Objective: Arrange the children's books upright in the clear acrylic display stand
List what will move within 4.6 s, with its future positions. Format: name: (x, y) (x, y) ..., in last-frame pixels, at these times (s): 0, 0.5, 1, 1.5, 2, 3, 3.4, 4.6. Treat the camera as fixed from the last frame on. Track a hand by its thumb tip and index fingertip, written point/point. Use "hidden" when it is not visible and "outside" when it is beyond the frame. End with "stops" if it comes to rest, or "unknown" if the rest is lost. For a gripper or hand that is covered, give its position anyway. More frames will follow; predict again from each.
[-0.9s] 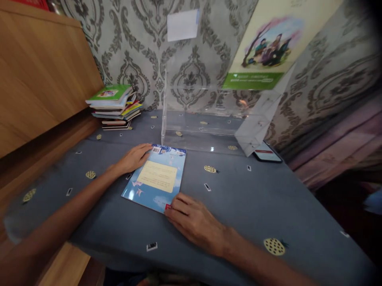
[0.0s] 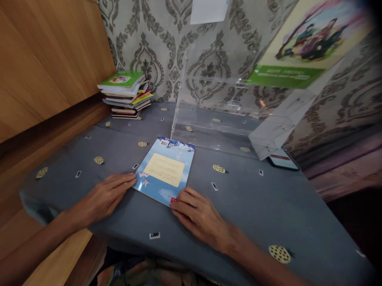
blue Andersen's fairy tales book: (165, 169) (166, 173) (166, 172) (166, 171) (165, 171) (170, 197) (179, 232) (193, 136)
left hand: (124, 190)/(139, 182) (147, 175)/(153, 170) (147, 175)/(152, 170) (146, 176)/(151, 170) (151, 191)/(159, 185) (142, 243)/(149, 199) (135, 262)/(154, 238) unknown
right hand: (174, 210)/(170, 213) (146, 154)/(146, 146) (176, 156)/(173, 147) (186, 183)/(181, 170) (180, 224)/(170, 210) (185, 283)/(180, 223) outside/(195, 269) (217, 161)/(218, 158)

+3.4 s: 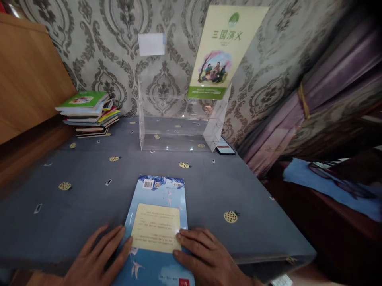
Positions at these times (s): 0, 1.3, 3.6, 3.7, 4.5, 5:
blue Andersen's fairy tales book: (156, 227) (157, 142) (155, 149) (157, 149) (170, 136) (168, 136)
right hand: (188, 264)/(171, 251) (179, 159)/(180, 156) (184, 158)/(181, 155) (186, 157)/(182, 157) (194, 120)/(190, 118) (190, 120)/(186, 125)

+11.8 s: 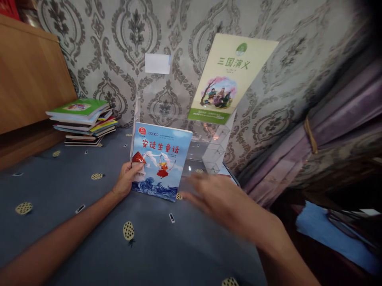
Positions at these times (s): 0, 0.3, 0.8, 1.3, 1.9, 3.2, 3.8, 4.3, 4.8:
blue Andersen's fairy tales book: (159, 161) (160, 162) (161, 169) (160, 162) (174, 162) (236, 39) (232, 56) (219, 81) (218, 83)
left hand: (144, 163)/(144, 167) (144, 161)/(144, 167) (138, 159)/(143, 172) (144, 162)/(143, 171) (164, 169)/(159, 159) (222, 56)/(211, 63) (221, 68)/(208, 73) (214, 74)/(207, 70) (212, 76)/(203, 73)

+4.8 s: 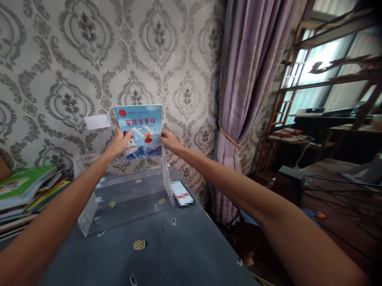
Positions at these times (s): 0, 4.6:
left hand: (132, 130)/(127, 128) (45, 237)/(57, 225)
right hand: (160, 138)/(156, 137) (41, 282)/outside

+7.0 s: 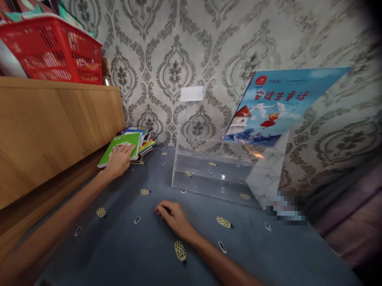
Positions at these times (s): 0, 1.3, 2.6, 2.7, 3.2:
bright green picture book: (121, 149) (136, 214) (163, 216) stops
left hand: (129, 161)/(137, 148) (146, 195)/(148, 188) (174, 226)/(171, 207) stops
right hand: (158, 207)/(155, 214) (171, 197)/(166, 194) (182, 199)/(175, 199) stops

